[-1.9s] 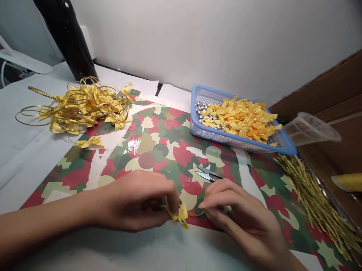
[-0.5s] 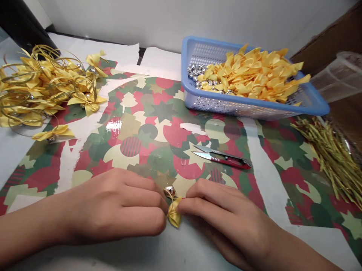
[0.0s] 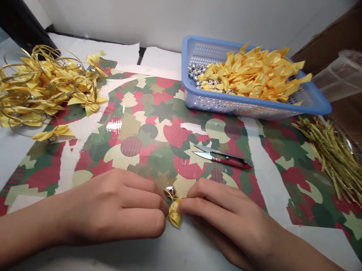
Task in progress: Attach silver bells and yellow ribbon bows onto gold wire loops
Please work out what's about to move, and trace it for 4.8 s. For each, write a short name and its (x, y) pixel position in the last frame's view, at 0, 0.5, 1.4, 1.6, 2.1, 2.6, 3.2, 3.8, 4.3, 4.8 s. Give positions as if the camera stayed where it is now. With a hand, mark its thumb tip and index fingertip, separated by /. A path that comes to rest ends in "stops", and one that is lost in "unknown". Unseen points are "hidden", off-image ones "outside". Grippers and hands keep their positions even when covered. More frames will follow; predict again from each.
yellow ribbon bow: (175, 212) (174, 212) (172, 213) (170, 216) (162, 186) (136, 210) (102, 219) (86, 209) (106, 199) (109, 186)
small silver bell: (170, 191) (170, 191) (171, 191) (168, 195) (158, 203) (143, 220) (106, 260) (92, 250) (103, 242) (115, 227)
left hand: (149, 214)/(153, 240) (149, 211)/(152, 236) (151, 204)/(138, 209) (152, 206)/(136, 209) (155, 186)/(123, 176) (146, 206)/(122, 175) unknown
right hand: (198, 204)/(181, 218) (193, 204)/(182, 220) (190, 206)/(178, 212) (190, 204)/(181, 216) (196, 206)/(184, 204) (155, 200)/(142, 203) unknown

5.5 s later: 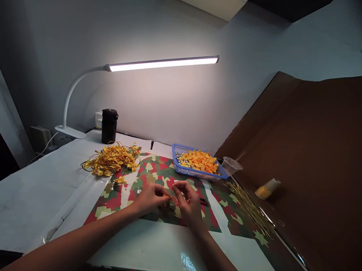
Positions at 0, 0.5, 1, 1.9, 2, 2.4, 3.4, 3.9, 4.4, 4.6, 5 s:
yellow ribbon bow: (171, 198) (174, 191) (174, 192) (175, 194) (175, 194) (176, 196) (176, 198) (177, 208) stops
needle with yellow thread: hidden (188, 178) (200, 173) (224, 184) (224, 184) (226, 183) (229, 179) (221, 170) (210, 166) stops
left hand: (174, 197)/(169, 200) (174, 191)/(173, 192) (174, 192)/(174, 193) (176, 193)/(175, 196) (176, 193)/(175, 197) (176, 196)/(175, 198) (176, 199)/(175, 200) (178, 209)/(176, 212) (174, 210)/(174, 214) stops
right hand: (173, 186)/(173, 189) (193, 175)/(193, 176) (213, 168)/(214, 168) (245, 179)/(258, 184) (246, 180)/(260, 184) (248, 176)/(259, 180) (256, 168)/(263, 172) (246, 154)/(250, 156) (228, 149)/(230, 151) (228, 150)/(231, 151) (233, 150)/(235, 152)

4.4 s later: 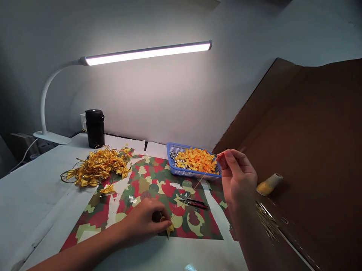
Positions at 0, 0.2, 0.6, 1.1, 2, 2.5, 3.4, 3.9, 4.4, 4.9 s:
yellow ribbon bow: (169, 225) (169, 225) (170, 222) (170, 216) stops
needle with yellow thread: (206, 174) (206, 173) (209, 175) (179, 201) (177, 206) (177, 206) hidden hidden hidden hidden
gold wire: hidden hidden hidden hidden (236, 183) (255, 177) (170, 188) (167, 190) stops
left hand: (169, 223)/(169, 227) (169, 223)/(169, 226) (167, 223)/(168, 225) (166, 201)/(166, 201) (167, 202)/(166, 208) (167, 200)/(165, 207) (170, 208)/(177, 211) (165, 184)/(163, 193) (166, 189)/(161, 198) (165, 190)/(160, 198)
right hand: (226, 152)/(229, 153) (226, 152)/(229, 152) (232, 153)/(233, 154) (176, 186)/(177, 189) (233, 189)/(234, 187) (254, 164)/(258, 170) (170, 176)/(171, 178) (172, 184)/(170, 186) (173, 191)/(166, 193) (172, 192)/(165, 190)

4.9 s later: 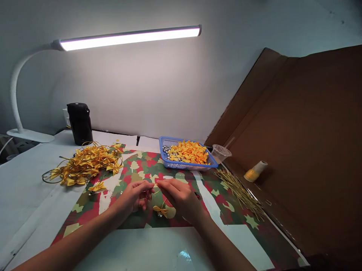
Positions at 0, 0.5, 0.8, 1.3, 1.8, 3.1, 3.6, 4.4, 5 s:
gold wire: (155, 184) (154, 185) (155, 186) (156, 186) (156, 187) (165, 190) (167, 193) (159, 201) (156, 187)
left hand: (156, 185)/(151, 193) (154, 184)/(149, 191) (155, 186)/(149, 193) (157, 187)/(151, 195) (159, 187)/(152, 194) (155, 182)/(156, 186) (162, 195)/(161, 196) (157, 197)/(151, 207) (156, 184)/(152, 196)
right hand: (163, 186)/(156, 185) (163, 189)/(152, 185) (165, 189)/(154, 189) (164, 188)/(155, 188) (163, 188)/(155, 190) (162, 190)/(164, 195) (162, 199)/(162, 199) (156, 201)/(161, 204) (156, 190)/(156, 189)

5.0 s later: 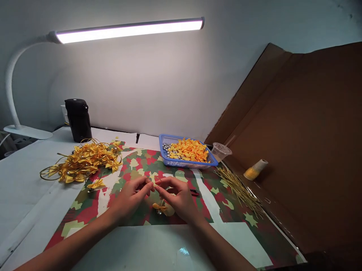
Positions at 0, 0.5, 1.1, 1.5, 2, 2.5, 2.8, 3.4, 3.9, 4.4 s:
gold wire: (155, 185) (155, 184) (156, 187) (155, 186) (157, 185) (157, 186) (159, 186) (160, 189) stops
left hand: (155, 182)/(151, 194) (157, 184)/(150, 196) (155, 186)/(152, 197) (155, 185)/(153, 196) (154, 185)/(156, 191) (155, 183)/(157, 188) (155, 182)/(157, 188) (153, 182)/(157, 181) (156, 185)/(158, 183) (156, 186)/(158, 187)
right hand: (155, 188)/(155, 187) (157, 188)/(155, 189) (159, 189)/(154, 188) (158, 185)/(158, 187) (158, 182)/(159, 185) (159, 181)/(158, 183) (160, 182)/(158, 183) (164, 183)/(162, 185) (165, 185)/(161, 187) (165, 186)/(161, 187)

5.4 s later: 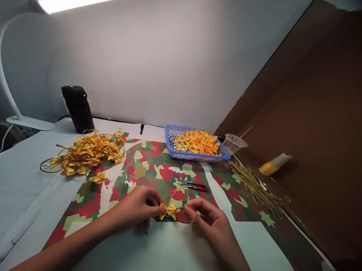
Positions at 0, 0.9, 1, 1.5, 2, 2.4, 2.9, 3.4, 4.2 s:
yellow ribbon bow: (168, 211) (178, 213) (177, 213) (178, 214) (177, 213) (177, 213) (177, 212) (173, 216) (169, 214)
small silver bell: (168, 216) hidden hidden hidden hidden (177, 205) (174, 206) (170, 210) (164, 210)
needle with yellow thread: (178, 193) (178, 193) (178, 193) (178, 193) (178, 193) (178, 193) (181, 195) (190, 194) (184, 216)
gold wire: (186, 215) (182, 222) (181, 223) (182, 225) (179, 226) (179, 224) (178, 225) (174, 226) (171, 225)
left hand: (169, 209)/(164, 212) (181, 211)/(178, 216) (181, 211)/(177, 216) (182, 216)/(177, 218) (184, 221)/(176, 218) (184, 221)/(173, 214) (177, 217)/(169, 212) (171, 220)/(160, 214) (172, 217)/(157, 213)
right hand: (185, 206)/(185, 211) (182, 212)/(181, 217) (181, 211)/(180, 216) (180, 212)/(181, 218) (180, 213)/(181, 219) (181, 213)/(182, 220) (190, 208)/(181, 202) (197, 184)/(194, 189) (184, 207)/(181, 210)

